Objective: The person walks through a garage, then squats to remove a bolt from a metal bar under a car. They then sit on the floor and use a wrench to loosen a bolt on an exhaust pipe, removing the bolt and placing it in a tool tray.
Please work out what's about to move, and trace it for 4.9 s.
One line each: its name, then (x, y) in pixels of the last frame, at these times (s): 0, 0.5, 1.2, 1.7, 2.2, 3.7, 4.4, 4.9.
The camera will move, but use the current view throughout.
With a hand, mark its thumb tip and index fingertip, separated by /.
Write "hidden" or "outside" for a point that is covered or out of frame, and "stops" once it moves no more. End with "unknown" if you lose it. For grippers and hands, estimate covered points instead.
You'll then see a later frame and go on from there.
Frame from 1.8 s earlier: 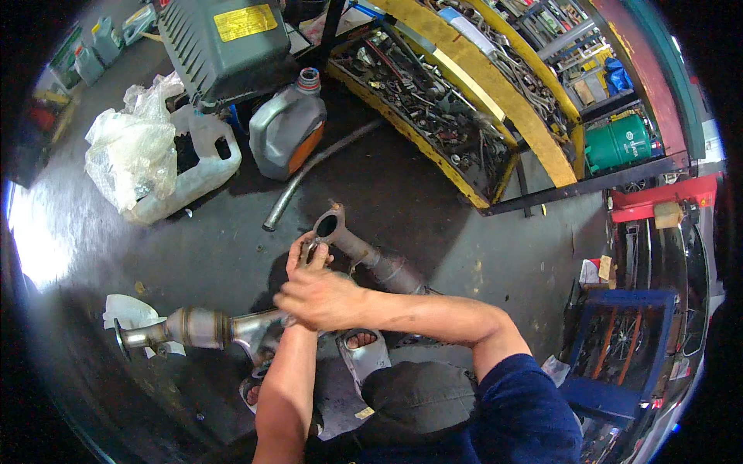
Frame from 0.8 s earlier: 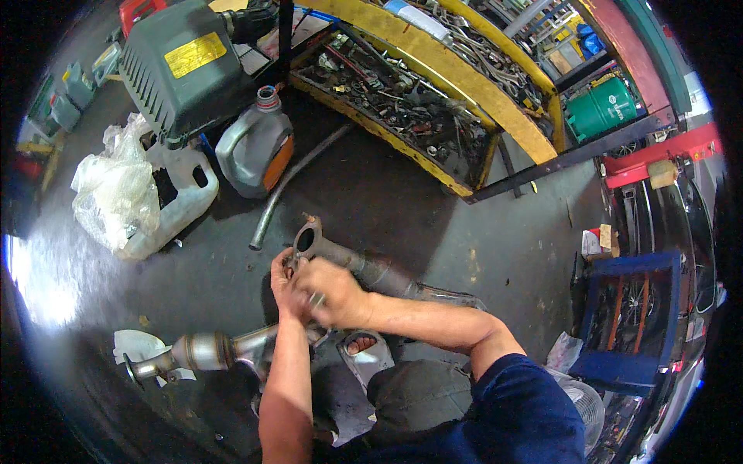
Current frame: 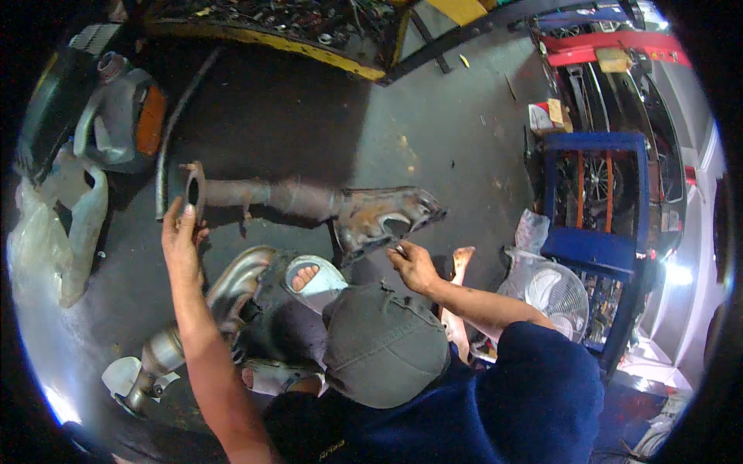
rusty exhaust manifold with catalytic converter: (313, 203) (316, 200) (414, 149) (423, 141) stops
chrome deep socket: (398, 248) hidden hidden (455, 152) (522, 9) (520, 20) (522, 35) (527, 43)
left hand: (189, 206)/(183, 199) (201, 200)/(190, 195) (362, 183)/(332, 169) (226, 195)/(219, 204) (184, 175)/(176, 160) outside outside outside
right hand: (387, 252)/(394, 256) (392, 222)/(388, 236) (444, 181)/(455, 185) (442, 147)/(450, 138) outside outside (494, 7)/(505, 10) (499, 19)/(512, 16)

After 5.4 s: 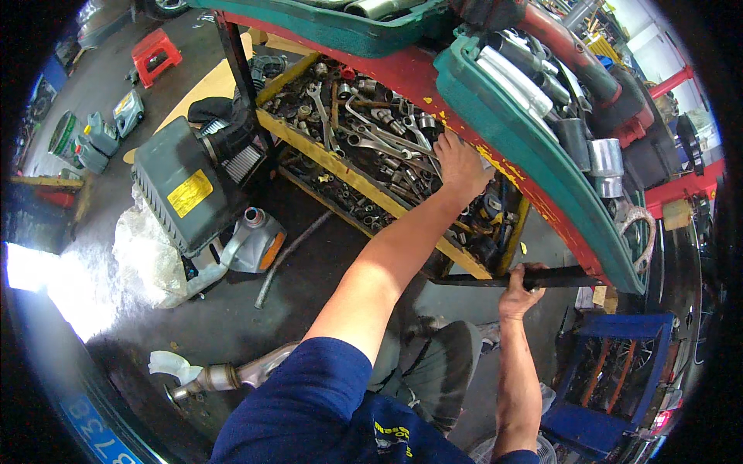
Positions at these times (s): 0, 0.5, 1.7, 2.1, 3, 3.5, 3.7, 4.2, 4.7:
chrome deep socket: (533, 290) (533, 293) (518, 295) (511, 296) (508, 294) (513, 293) (516, 293) (521, 291) (534, 288)
left hand: (495, 169)/(471, 140) (461, 238)/(454, 222) (379, 159)/(384, 144) (410, 219)/(420, 200) (376, 161)/(383, 154) (325, 157)/(334, 152) (308, 190)/(311, 177) (320, 255)/(319, 247) (312, 261)/(311, 255)
right hand: (517, 267)/(531, 264) (515, 270)/(530, 267) (506, 268)/(520, 262) (494, 268)/(513, 261) (494, 269)/(506, 261) (498, 281)/(494, 269) (488, 278)/(486, 268) (504, 268)/(519, 264) (517, 263)/(527, 265)

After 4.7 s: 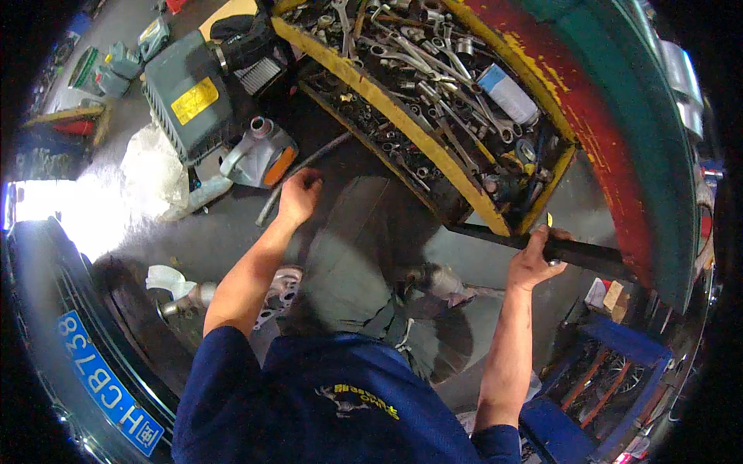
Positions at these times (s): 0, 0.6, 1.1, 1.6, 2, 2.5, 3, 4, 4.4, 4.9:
chrome deep socket: (554, 262) (567, 262) (571, 266) (578, 273) (582, 277) (577, 279) (572, 279) (578, 277) (581, 267) (572, 249)
small metal socket: hidden hidden hidden hidden hidden hidden (388, 95) (322, 148) (290, 170) (262, 186)
left hand: (317, 180)/(318, 174) (302, 198)/(301, 192) (307, 200)/(306, 195) (376, 161)/(371, 152) (416, 144)/(400, 116) (390, 121)/(390, 117) (391, 114)/(393, 114) (314, 152)/(322, 138) (287, 182)/(283, 162) (265, 198)/(256, 179)
right hand: (542, 228)/(552, 232) (552, 227)/(553, 229) (558, 232)/(560, 233) (564, 238)/(568, 242) (559, 242)/(558, 246) (563, 241)/(561, 246) (558, 247)/(562, 243) (567, 241)/(571, 242) (561, 239)/(568, 226) (551, 223)/(559, 215)

